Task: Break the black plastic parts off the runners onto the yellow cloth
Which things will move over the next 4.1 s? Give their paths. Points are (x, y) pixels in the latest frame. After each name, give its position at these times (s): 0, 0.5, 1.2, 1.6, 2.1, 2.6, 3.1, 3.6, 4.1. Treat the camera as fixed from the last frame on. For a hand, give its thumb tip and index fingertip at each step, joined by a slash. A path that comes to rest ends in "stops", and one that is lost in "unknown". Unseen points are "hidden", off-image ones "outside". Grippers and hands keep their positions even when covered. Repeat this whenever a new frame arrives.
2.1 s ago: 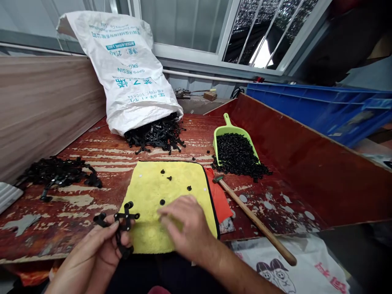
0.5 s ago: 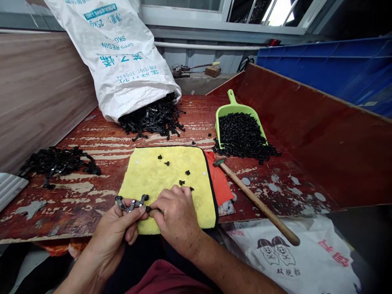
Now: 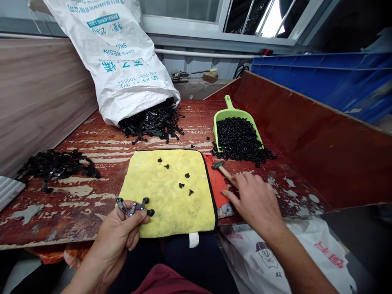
wooden-handled hammer: (244, 192) (210, 210) (185, 215) (178, 221) (186, 214) (179, 220) (212, 196) (239, 195) (180, 219)
small black plastic pin: (151, 212) (149, 213) (146, 212) (146, 212) (146, 212) (146, 213) (144, 212) (140, 211) (145, 214)
left hand: (149, 208)/(135, 210) (149, 207)/(137, 208) (149, 201)/(142, 216) (148, 202)/(141, 215) (147, 203)/(140, 217) (146, 203)/(140, 219) (139, 204)/(132, 220) (130, 206)/(125, 218) (142, 205)/(139, 222)
right hand: (225, 189)/(232, 182) (214, 220)/(200, 199) (192, 223)/(178, 201) (188, 226)/(172, 205) (190, 225)/(178, 199) (187, 226)/(174, 202) (216, 205)/(208, 182) (240, 206)/(234, 184) (187, 228)/(172, 201)

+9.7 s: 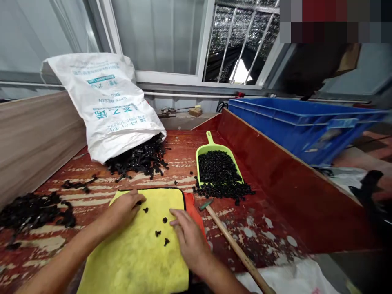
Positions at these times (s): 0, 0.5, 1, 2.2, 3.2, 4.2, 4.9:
left hand: (139, 205)/(145, 205) (109, 271)/(103, 288) (117, 268)/(124, 262) (110, 257)/(115, 246) (110, 253)/(115, 260) (156, 226)/(162, 225) (129, 244)/(129, 249)
right hand: (178, 228)/(168, 212) (156, 239)/(155, 242) (153, 236)/(153, 239) (130, 266)/(130, 256) (158, 266)/(151, 268) (177, 230)/(172, 229) (215, 183)/(216, 181)

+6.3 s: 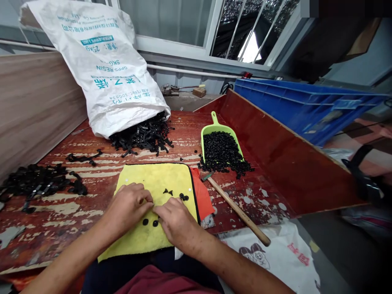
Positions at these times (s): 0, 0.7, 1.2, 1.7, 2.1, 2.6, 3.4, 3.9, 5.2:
left hand: (151, 201)/(150, 206) (153, 192)/(154, 197) (151, 197)/(154, 200) (159, 221)/(160, 229) (156, 207)/(154, 214) (173, 195)/(173, 200) (179, 191)/(181, 197) (163, 202)/(165, 199) (141, 140)/(142, 138)
right hand: (162, 219)/(153, 214) (181, 195)/(172, 195) (174, 222)/(176, 226) (179, 219)/(177, 217) (191, 200)/(185, 197) (193, 197)/(189, 197) (188, 200)/(186, 200) (172, 198)/(173, 202) (179, 200)/(172, 198)

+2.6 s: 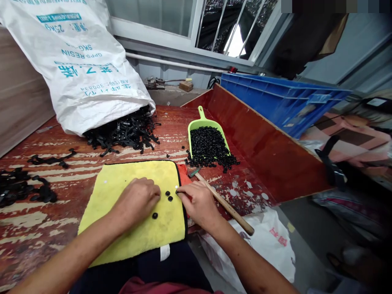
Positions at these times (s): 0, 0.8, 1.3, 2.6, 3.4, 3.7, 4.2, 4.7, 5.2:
black plastic cross-linked part: hidden hidden hidden hidden (76, 216) (73, 227) (100, 227) (86, 277) (71, 241)
left hand: (158, 194)/(158, 200) (165, 189)/(167, 195) (147, 203)/(149, 199) (120, 137)/(122, 135) (52, 196)/(58, 182) (49, 211)/(54, 196) (52, 237)/(55, 221) (88, 266)/(95, 252) (90, 231)/(90, 229)
right hand: (179, 195)/(175, 195) (174, 198)/(172, 198) (157, 198)/(158, 201) (165, 199)/(156, 198) (158, 196)/(153, 191) (135, 221)/(122, 214) (105, 241)/(91, 237) outside (152, 225)/(147, 223)

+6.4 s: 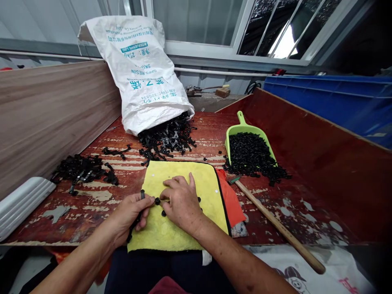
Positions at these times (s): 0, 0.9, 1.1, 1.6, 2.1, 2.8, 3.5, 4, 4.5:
wooden-handled hammer: (266, 214) (266, 214) (266, 214) (268, 213) (203, 215) (187, 212) (186, 213) (219, 215) (216, 217)
right hand: (163, 201)/(161, 201) (158, 202)/(158, 202) (199, 182)/(193, 176) (269, 217)/(271, 218) (211, 227)/(200, 208) (199, 221)/(186, 198) (197, 224)/(184, 201) (223, 226)/(215, 203) (223, 231)/(212, 207)

